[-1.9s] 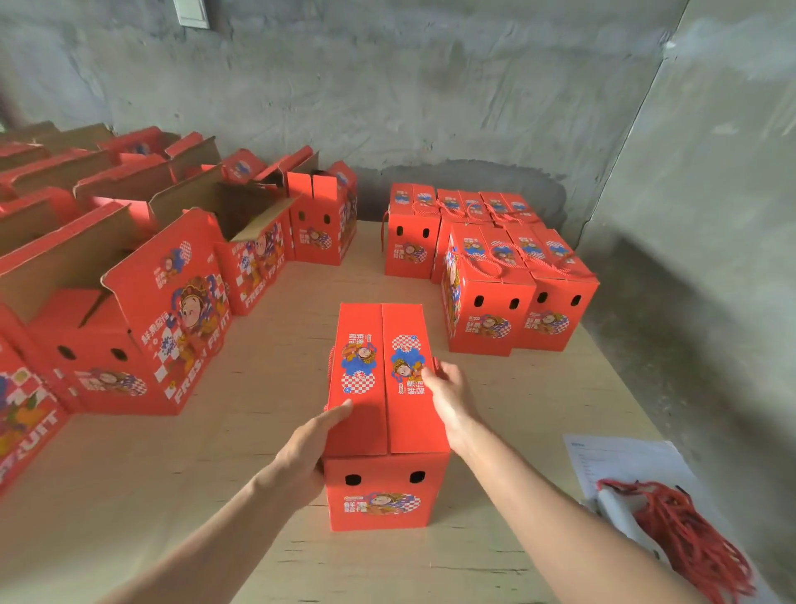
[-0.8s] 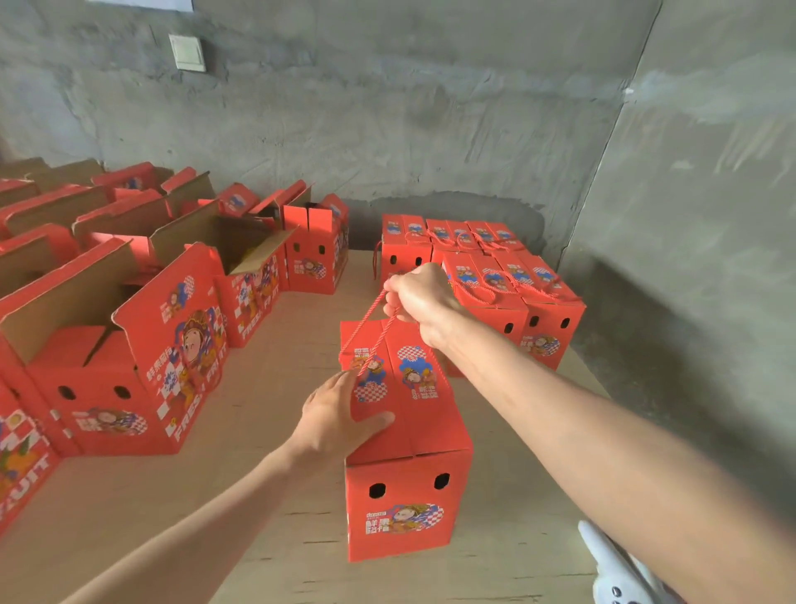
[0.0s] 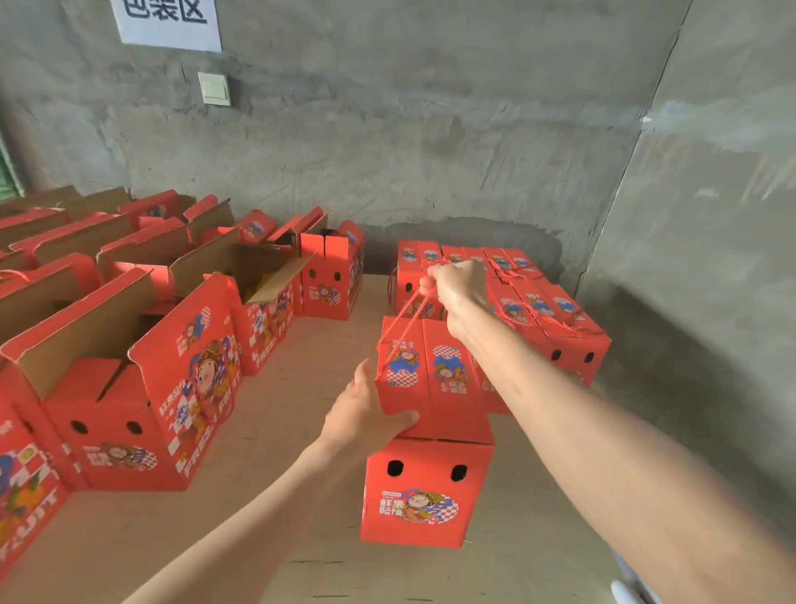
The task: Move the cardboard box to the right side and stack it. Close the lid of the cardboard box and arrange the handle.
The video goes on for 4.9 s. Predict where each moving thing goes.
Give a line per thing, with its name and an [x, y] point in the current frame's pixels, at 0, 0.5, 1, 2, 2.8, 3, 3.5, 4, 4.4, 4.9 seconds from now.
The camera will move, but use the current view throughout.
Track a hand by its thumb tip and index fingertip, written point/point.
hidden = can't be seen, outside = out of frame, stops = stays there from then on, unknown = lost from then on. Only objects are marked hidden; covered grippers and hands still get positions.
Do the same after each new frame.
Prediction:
red cardboard fruit box: [427, 436] [424, 435] [432, 430] [438, 351] [444, 330] stops
red cardboard fruit box: [331, 273] [331, 273] [331, 273] [331, 273] [331, 273] [331, 273] [330, 269] [343, 279] [350, 280] [349, 282]
red cardboard fruit box: [252, 299] [252, 299] [252, 299] [252, 299] [252, 299] [240, 297] [234, 305] [244, 304] stops
left hand: [416, 411]/[368, 357] [411, 444]/[394, 442] [409, 439]/[377, 399] [402, 372]/[414, 335] [262, 304]/[271, 280] [266, 279]/[268, 270] [258, 305]/[272, 278] [263, 299]/[270, 279] [287, 308]/[288, 290] [279, 268]/[278, 262]
right hand: [436, 276]/[425, 277] [420, 435]/[433, 388] [412, 504]/[417, 434] [421, 387]/[428, 344] [345, 280]/[337, 269] [333, 298]/[329, 290] [331, 299]/[326, 287] [344, 301]/[344, 295] [337, 300]/[355, 290] [340, 301]/[354, 293]

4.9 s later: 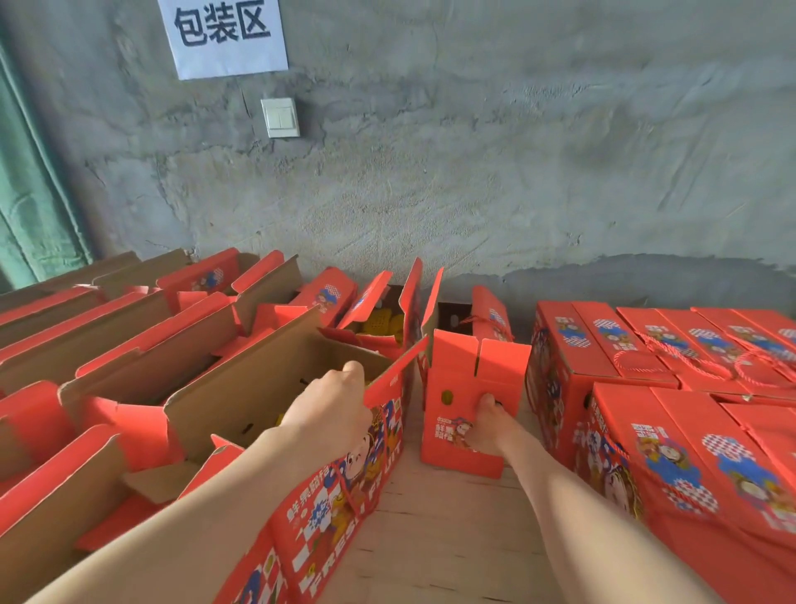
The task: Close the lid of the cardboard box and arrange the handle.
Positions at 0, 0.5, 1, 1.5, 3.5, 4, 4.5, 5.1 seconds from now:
red cardboard fruit box: [473, 384] [473, 381] [463, 389] [465, 523] outside hidden hidden hidden
red cardboard fruit box: [311, 442] [310, 442] [311, 444] [295, 448] [293, 503] stops
left hand: [363, 396]/[360, 388] [308, 377]/[304, 374] [297, 402]/[334, 336] [307, 479]/[354, 390] outside unknown
right hand: [463, 427]/[484, 405] [464, 426]/[480, 404] [445, 448]/[462, 422] outside/[471, 592] unknown

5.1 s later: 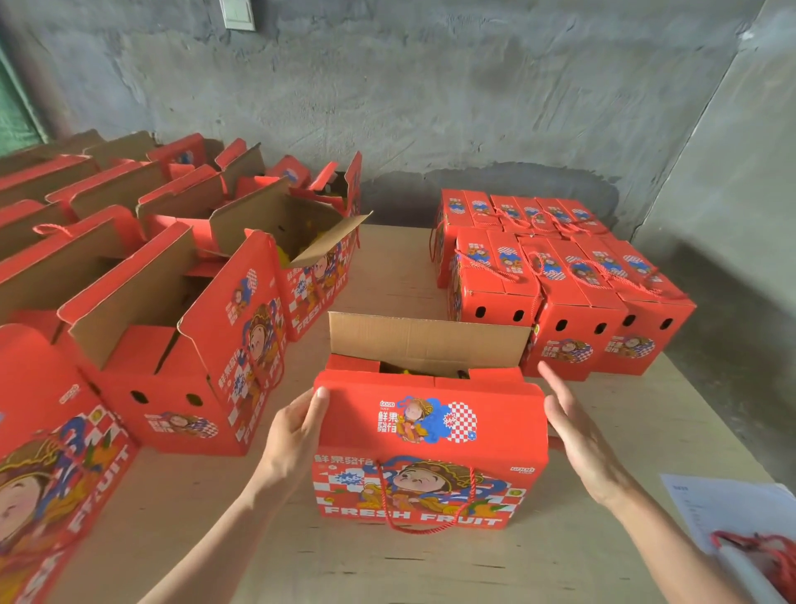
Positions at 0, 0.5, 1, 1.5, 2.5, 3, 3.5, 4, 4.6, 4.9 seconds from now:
left hand: [325, 384]/[347, 396] [326, 374]/[332, 389] [327, 381]/[332, 388] [325, 385]/[321, 370] [366, 389]/[347, 359] [413, 396]/[398, 350] [404, 394]/[407, 349] [401, 391]/[413, 352] [393, 387]/[403, 351] [377, 413]/[378, 369]
right hand: [540, 391]/[526, 365] [521, 398]/[509, 399] [523, 396]/[512, 398] [519, 401]/[527, 375] [483, 395]/[474, 355] [478, 398]/[462, 362] [479, 398]/[462, 361] [475, 395]/[460, 363] [473, 407]/[452, 379] [478, 414]/[459, 383]

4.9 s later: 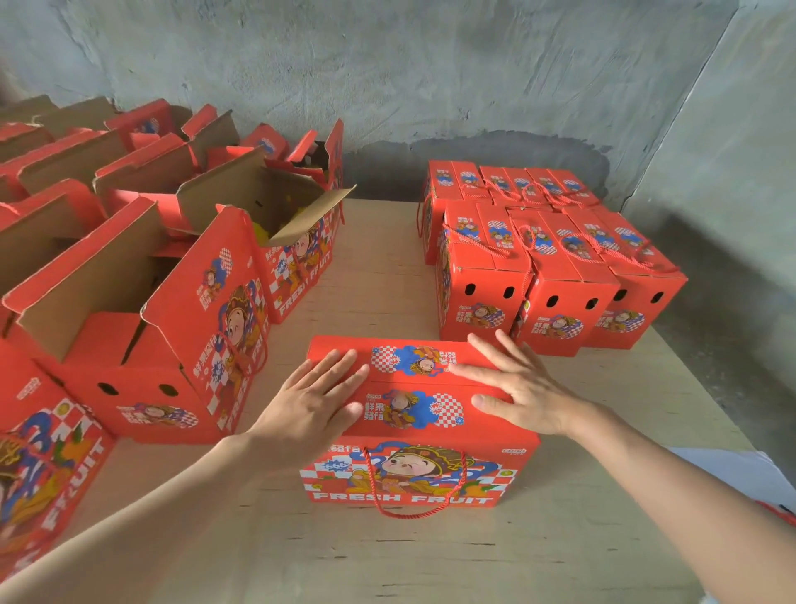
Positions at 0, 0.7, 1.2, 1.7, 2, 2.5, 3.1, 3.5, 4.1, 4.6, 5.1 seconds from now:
red cardboard fruit box: [417, 426] [404, 419] [397, 428] [394, 430] [394, 445] [397, 437] [403, 392] [395, 363] [397, 345] [398, 262] [401, 225]
left hand: [362, 399]/[363, 352] [362, 351]/[347, 316] [356, 384]/[336, 357] [335, 376]/[344, 393] [362, 287]/[367, 317] [365, 399]/[358, 371] [366, 358]/[331, 308] [346, 379]/[350, 352] [349, 354]/[351, 366] [345, 289]/[369, 245] [355, 245]/[356, 210]
right hand: [468, 396]/[449, 365] [452, 474]/[446, 393] [440, 465]/[453, 435] [454, 351]/[440, 353] [392, 307]/[370, 317] [383, 268]/[377, 276] [385, 204]/[384, 210] [387, 263]/[399, 285] [436, 377]/[368, 338] [422, 288]/[392, 238] [416, 252]/[395, 209]

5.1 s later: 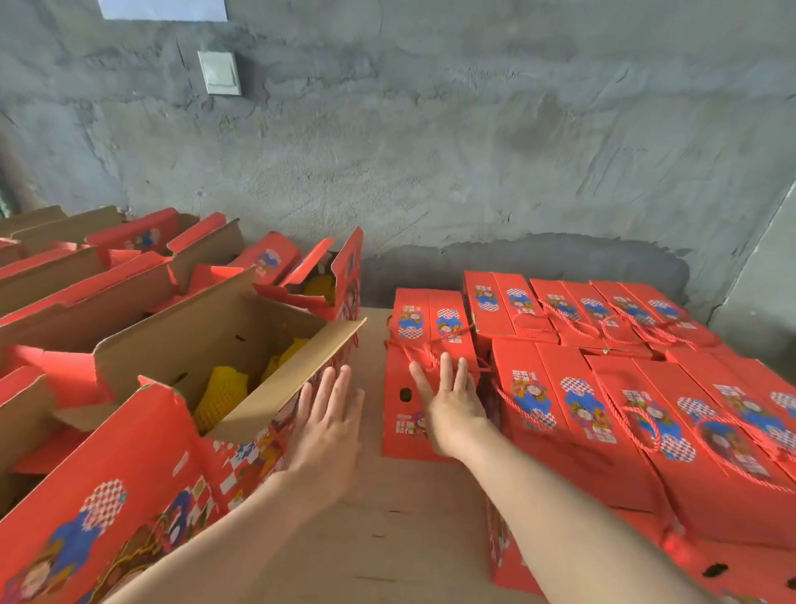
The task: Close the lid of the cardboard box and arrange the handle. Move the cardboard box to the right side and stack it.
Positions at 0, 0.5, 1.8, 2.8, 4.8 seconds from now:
red cardboard fruit box: [429, 367] [433, 341] stops
red cardboard fruit box: [236, 386] [236, 386] [257, 393] [225, 440] [225, 440]
red cardboard fruit box: [87, 511] [87, 511] [87, 511] [100, 575] hidden
left hand: [354, 424]/[359, 369] [340, 467]/[349, 422] [184, 518]/[199, 488] outside unknown
right hand: [450, 422]/[419, 357] [380, 371]/[377, 369] [321, 389]/[320, 380] outside unknown

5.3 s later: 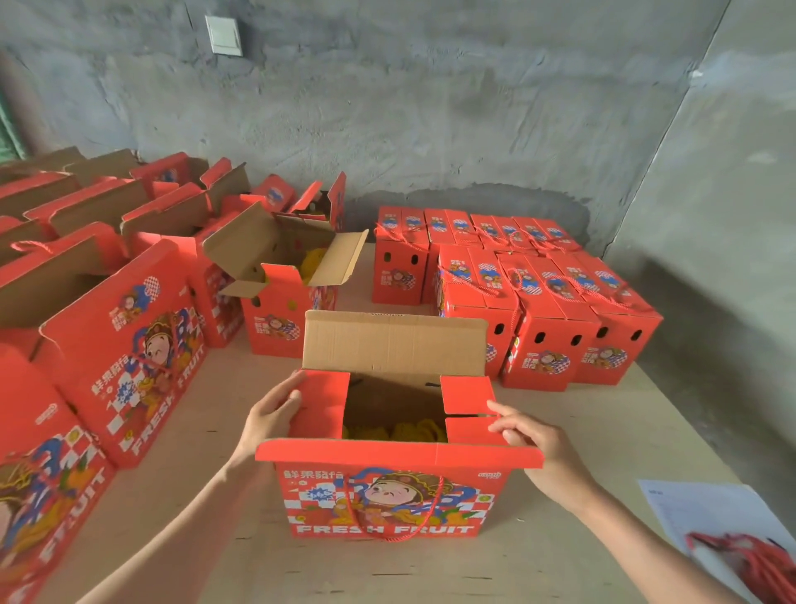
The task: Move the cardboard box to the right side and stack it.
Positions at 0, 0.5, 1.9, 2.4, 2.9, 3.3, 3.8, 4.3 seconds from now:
right hand: [502, 433]/[488, 429] [496, 418]/[483, 405] [490, 398]/[481, 414] [476, 419]/[468, 411] [464, 421]/[455, 408] [460, 401]/[481, 350] [452, 413]/[466, 382] [457, 405]/[443, 374]

